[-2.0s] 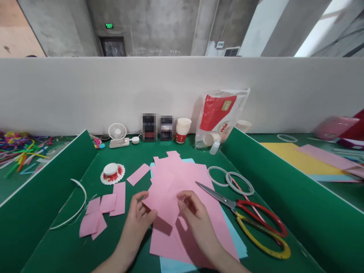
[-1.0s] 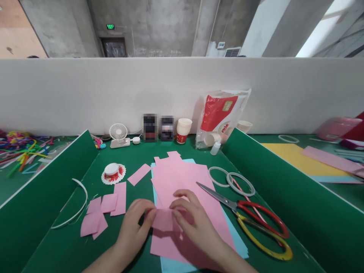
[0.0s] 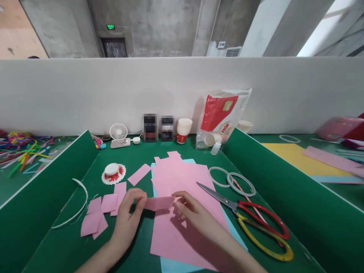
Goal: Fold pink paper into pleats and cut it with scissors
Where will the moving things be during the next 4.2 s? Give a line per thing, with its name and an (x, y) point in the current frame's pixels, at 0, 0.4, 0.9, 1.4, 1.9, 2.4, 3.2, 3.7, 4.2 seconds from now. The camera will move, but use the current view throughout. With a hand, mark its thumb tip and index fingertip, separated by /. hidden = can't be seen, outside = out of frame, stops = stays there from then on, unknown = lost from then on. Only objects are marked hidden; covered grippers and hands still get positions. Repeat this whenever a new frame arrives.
small pink paper piece: (159, 203) (163, 211) (159, 209) (157, 206) (166, 203) (163, 221) (165, 229) (168, 240) (166, 241)
left hand: (144, 197)/(147, 201) (147, 200)/(151, 202) (163, 217)/(152, 214) (159, 212)/(154, 207) (158, 211)/(158, 220) (160, 217)/(159, 226) (170, 219)/(162, 228) (170, 223)/(169, 230) (165, 217)/(162, 231)
right hand: (175, 200)/(171, 198) (174, 204)/(170, 202) (172, 207)/(171, 201) (168, 210)/(167, 209) (167, 211)/(163, 215) (169, 213)/(165, 215) (166, 215)/(167, 218) (167, 217)/(167, 223) (166, 220)/(166, 222)

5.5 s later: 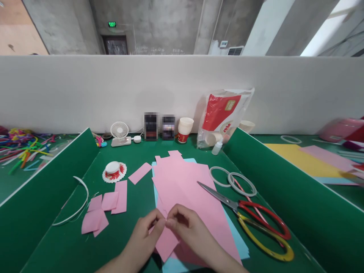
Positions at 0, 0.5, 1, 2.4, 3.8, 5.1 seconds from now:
small pink paper piece: (167, 242) (168, 245) (167, 243) (171, 258) (166, 244) (166, 258)
left hand: (167, 215)/(162, 232) (167, 217)/(159, 233) (166, 218)/(164, 232) (161, 235)/(163, 243) (162, 223)/(164, 232) (163, 232)/(161, 239)
right hand: (164, 218)/(172, 225) (165, 217)/(172, 226) (167, 219)/(169, 226) (178, 241)/(174, 238) (169, 222)/(167, 231) (172, 235)/(176, 240)

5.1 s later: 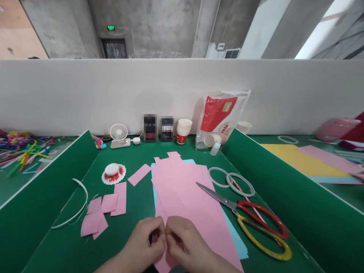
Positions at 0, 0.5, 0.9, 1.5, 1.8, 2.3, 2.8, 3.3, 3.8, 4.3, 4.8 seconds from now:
small pink paper piece: (166, 259) (165, 249) (166, 243) (165, 245) (166, 247) (168, 247) (168, 247) (166, 238) (167, 236) (165, 232) (161, 231)
left hand: (162, 233)/(160, 240) (162, 226)/(161, 235) (163, 223)/(164, 232) (162, 225)/(164, 233) (162, 227)/(163, 235) (162, 227)/(163, 234) (162, 226)/(163, 233) (165, 219)/(164, 227) (169, 225)/(169, 231) (167, 223)/(170, 231) (166, 219)/(170, 223)
right hand: (171, 236)/(175, 241) (168, 226)/(169, 233) (169, 223)/(169, 230) (169, 226)/(169, 232) (170, 227)/(170, 234) (173, 229)/(171, 231) (173, 227)/(170, 230) (168, 223)/(164, 226) (169, 216)/(169, 224) (166, 217)/(172, 226) (170, 217)/(166, 220)

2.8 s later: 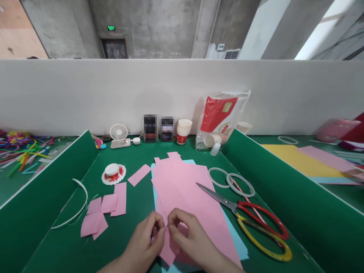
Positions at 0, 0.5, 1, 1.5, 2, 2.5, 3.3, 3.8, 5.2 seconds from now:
small pink paper piece: (168, 247) (167, 239) (167, 236) (165, 232) (161, 232) (161, 232) (163, 232) (164, 237) (165, 254)
left hand: (163, 226)/(163, 233) (166, 219)/(164, 227) (170, 225)/(169, 231) (167, 224)/(170, 231) (166, 219)/(170, 224) (167, 218)/(167, 224) (167, 219)/(164, 226) (164, 220)/(166, 229) (160, 229)/(163, 240)
right hand: (173, 227)/(171, 231) (168, 223)/(164, 226) (169, 217)/(169, 225) (167, 217)/(172, 227) (170, 217)/(166, 220) (170, 217)/(164, 223) (169, 217)/(165, 221) (168, 220)/(164, 227) (171, 231)/(168, 239)

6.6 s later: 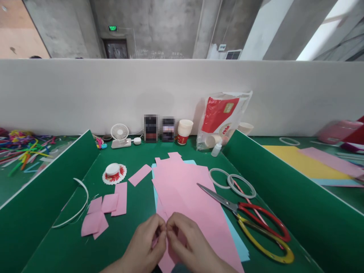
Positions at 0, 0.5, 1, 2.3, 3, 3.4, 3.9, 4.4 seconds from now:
small pink paper piece: (167, 256) (168, 245) (170, 246) (168, 259) (167, 260) (167, 252) (168, 256) (169, 256)
left hand: (164, 228)/(165, 238) (164, 224)/(165, 232) (166, 223)/(166, 230) (159, 236)/(164, 239) (164, 237)/(164, 240) (164, 229)/(162, 232) (163, 229)/(165, 239) (163, 230)/(166, 240)
right hand: (170, 228)/(170, 237) (168, 222)/(167, 231) (170, 220)/(169, 229) (174, 236)/(170, 239) (173, 240)/(171, 242) (169, 228)/(169, 229) (172, 232)/(172, 239) (173, 230)/(175, 238)

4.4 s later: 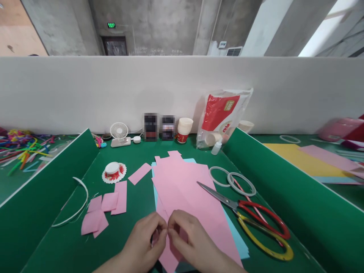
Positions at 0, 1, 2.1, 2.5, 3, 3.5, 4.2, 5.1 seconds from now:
small pink paper piece: (169, 255) (166, 238) (165, 244) (166, 252) (163, 238) (163, 235) (168, 254) (160, 221)
left hand: (163, 229)/(166, 239) (168, 220)/(167, 232) (163, 223)/(163, 232) (164, 223)/(162, 233) (161, 213)/(158, 222) (160, 213)/(158, 220) (164, 230)/(165, 237) (155, 204)/(154, 211)
right hand: (173, 229)/(174, 237) (167, 217)/(168, 225) (166, 224)/(170, 231) (166, 226)/(170, 232) (163, 221)/(165, 223) (167, 218)/(163, 218) (174, 233)/(172, 233) (169, 225)/(167, 224)

